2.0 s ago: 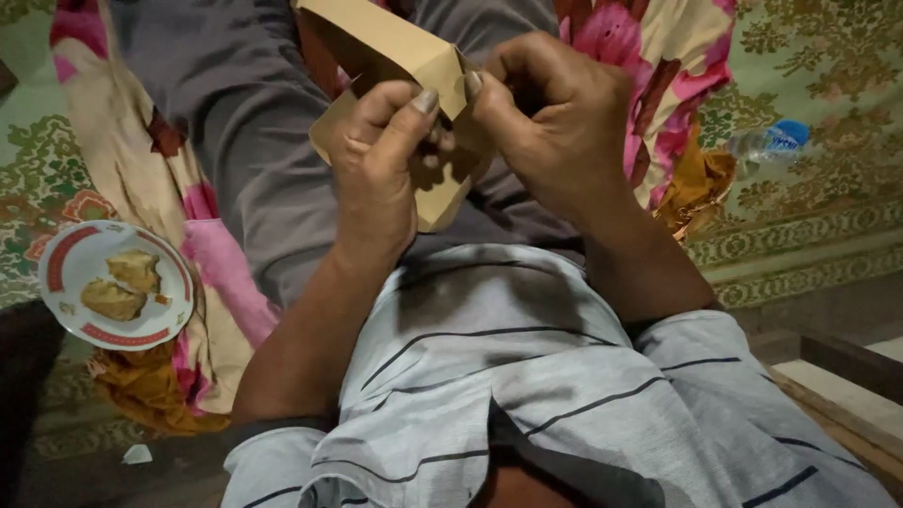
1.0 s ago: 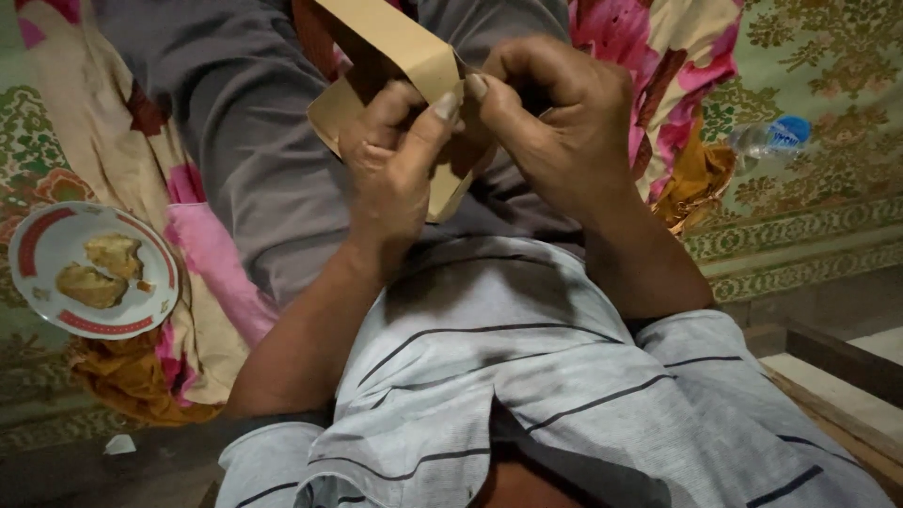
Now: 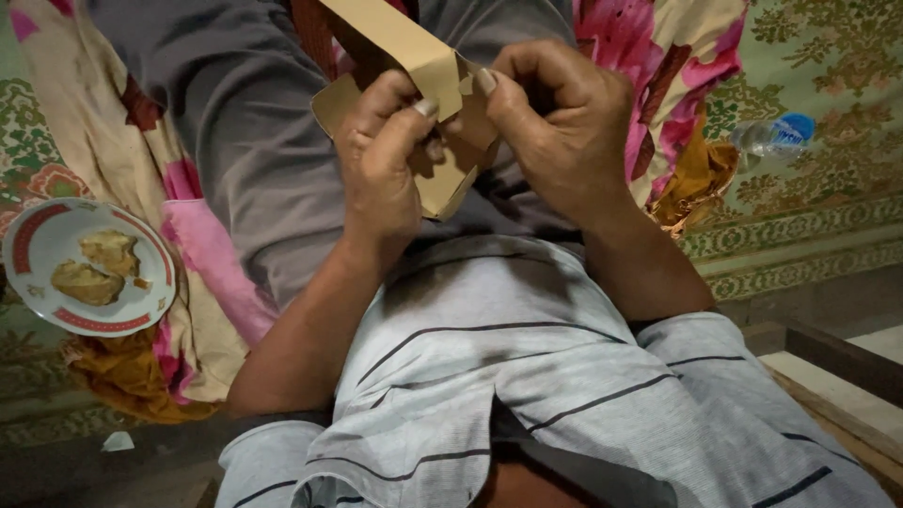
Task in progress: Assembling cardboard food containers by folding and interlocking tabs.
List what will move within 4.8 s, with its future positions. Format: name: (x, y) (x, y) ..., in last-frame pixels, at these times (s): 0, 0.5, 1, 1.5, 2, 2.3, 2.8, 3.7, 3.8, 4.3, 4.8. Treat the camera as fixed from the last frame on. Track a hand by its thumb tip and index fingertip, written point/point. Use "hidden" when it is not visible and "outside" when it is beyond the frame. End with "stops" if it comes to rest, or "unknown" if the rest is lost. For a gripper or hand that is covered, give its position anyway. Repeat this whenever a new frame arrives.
brown cardboard food container: (405, 82) (410, 84) (410, 87) (408, 87) (408, 88) (397, 78) (393, 79) stops
left hand: (429, 108)/(443, 104) (442, 110)/(429, 113) (441, 114)/(441, 111) (452, 111)/(447, 109) (421, 108)/(432, 111) (412, 104)/(429, 120) (436, 98)/(434, 102) (434, 91)/(437, 105) (428, 96)/(432, 105) (418, 104)/(406, 90) (427, 98)/(424, 92)
right hand: (487, 70)/(493, 90) (484, 74)/(493, 93) (465, 97)/(467, 99) (466, 100)/(466, 110) (471, 98)/(466, 94) (473, 97)/(466, 91) (473, 102)/(467, 88) (458, 104)/(452, 87) (456, 101)/(453, 79) (449, 113)/(453, 87) (448, 104)/(442, 86)

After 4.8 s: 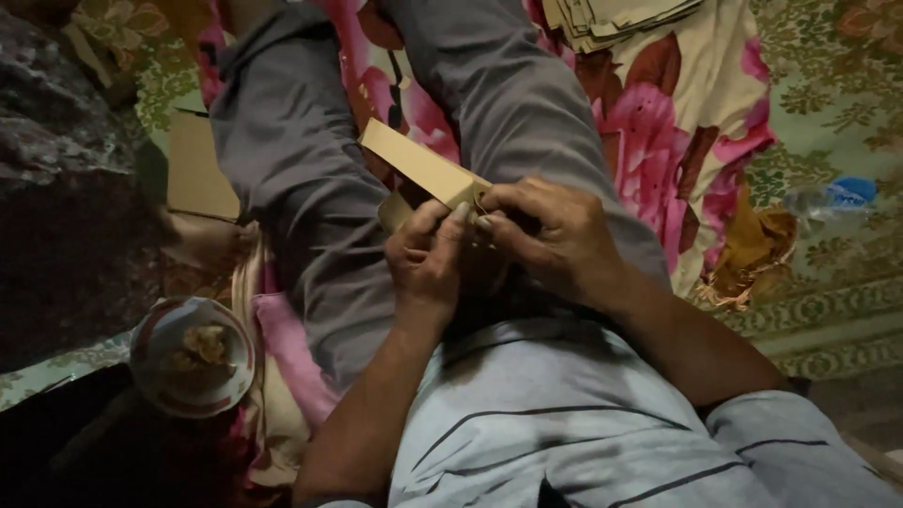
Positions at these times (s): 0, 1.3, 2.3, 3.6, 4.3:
right hand: (483, 216)/(478, 203) (494, 199)/(491, 197) (493, 205)/(490, 196) (484, 209)/(482, 200) (483, 213)/(477, 199)

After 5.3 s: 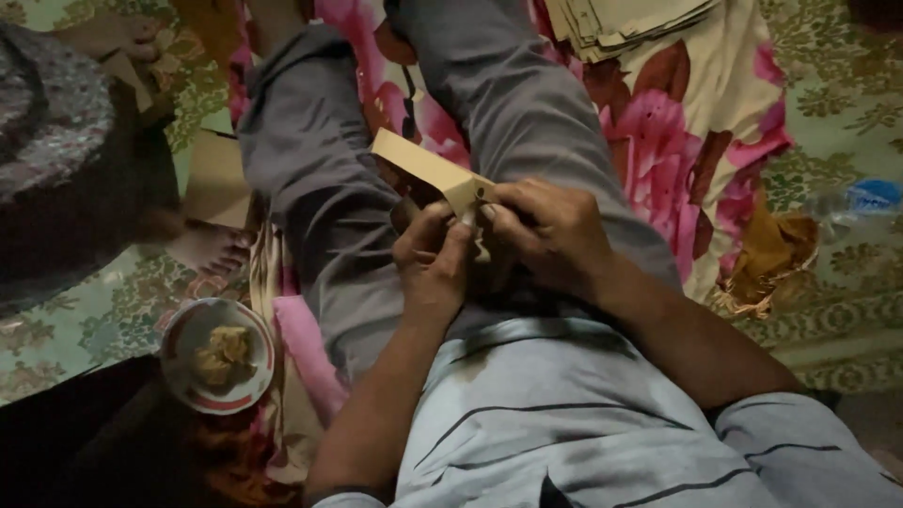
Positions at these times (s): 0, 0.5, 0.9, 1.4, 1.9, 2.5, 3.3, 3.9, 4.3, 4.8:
left hand: (470, 214)/(468, 216) (449, 211)/(446, 203) (457, 211)/(456, 201) (457, 208)/(454, 198) (456, 203)/(457, 191) (455, 206)/(459, 197) (457, 208)/(464, 198) (452, 205)/(454, 194) (459, 205)/(462, 195) (464, 206)/(467, 198)

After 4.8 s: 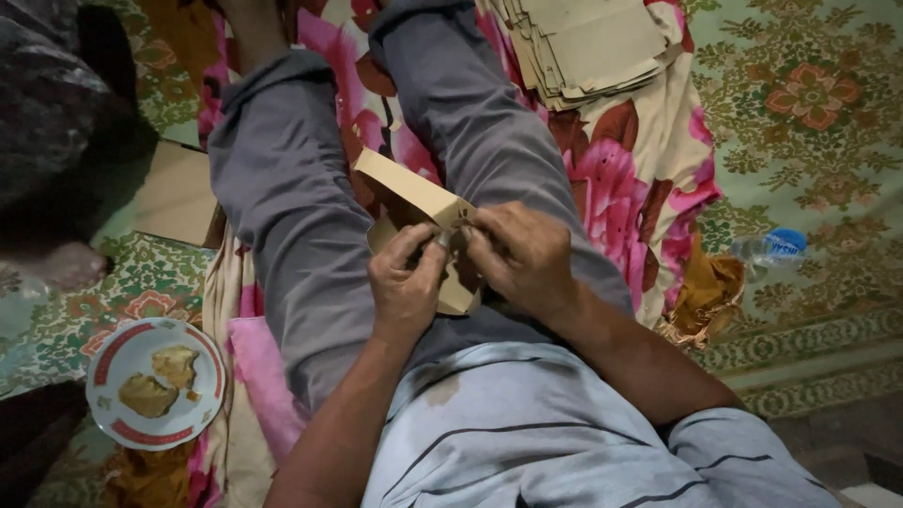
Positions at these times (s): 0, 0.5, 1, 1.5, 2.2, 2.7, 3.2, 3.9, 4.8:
left hand: (440, 236)/(444, 229) (444, 237)/(450, 235) (451, 242)/(454, 247) (446, 243)/(452, 243) (451, 239)/(454, 247) (447, 241)/(449, 244) (445, 241)/(443, 233) (438, 240)/(438, 235) (439, 246)/(436, 247)

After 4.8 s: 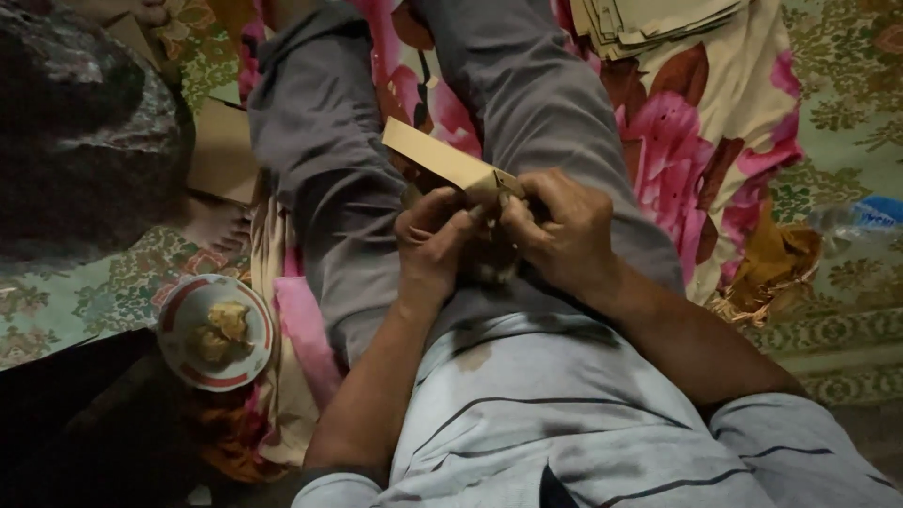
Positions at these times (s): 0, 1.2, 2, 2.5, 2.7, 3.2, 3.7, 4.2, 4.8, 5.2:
left hand: (474, 210)/(470, 211) (478, 216)/(471, 208) (479, 210)/(477, 202) (410, 206)/(467, 206) (472, 206)/(468, 199) (472, 203)/(469, 194) (478, 202)/(474, 191) (485, 200)/(479, 189) (478, 205)/(477, 196) (462, 193)/(474, 175)
right hand: (509, 191)/(513, 196) (504, 200)/(509, 203) (492, 204)/(497, 200) (493, 204)/(492, 199) (500, 201)/(494, 193) (499, 197)/(492, 185) (505, 193)/(498, 178) (508, 186)/(502, 178) (503, 188)/(500, 184) (498, 190)/(496, 183)

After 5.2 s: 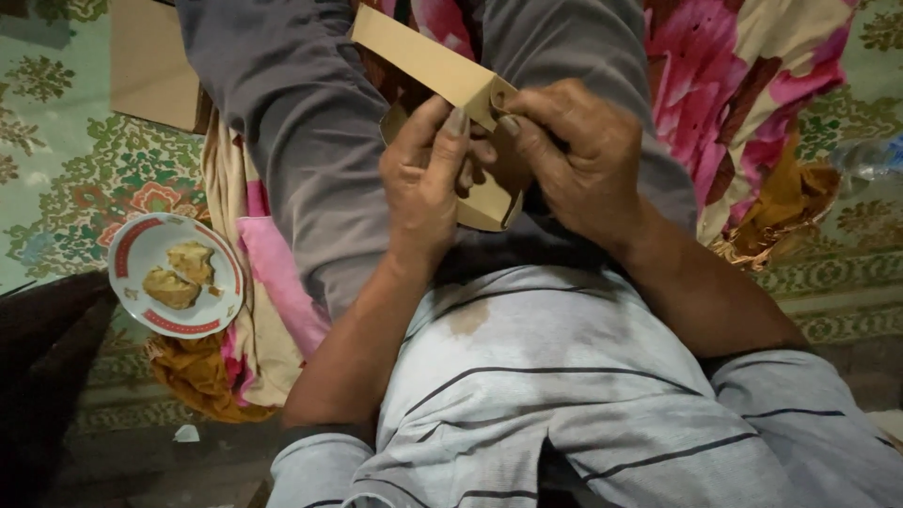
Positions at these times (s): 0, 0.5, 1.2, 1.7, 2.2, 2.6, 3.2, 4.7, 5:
brown cardboard food container: (443, 110) (440, 107) (441, 109) (442, 104) (444, 109) (443, 110) (442, 111) (613, 190) (613, 191)
left hand: (461, 119)/(475, 94) (466, 115)/(485, 120) (469, 94)/(484, 92) (468, 94)/(477, 77) (487, 98)/(497, 93) (489, 98)/(499, 106) (479, 104)/(494, 93) (498, 142)/(468, 47) (496, 139)/(500, 80)
right hand: (506, 115)/(505, 105) (503, 121)/(506, 108) (507, 114)/(504, 91) (511, 107)/(503, 94) (520, 106)/(512, 88) (493, 121)/(512, 90) (515, 101)/(522, 86) (516, 50)/(499, 60) (496, 75)/(513, 68)

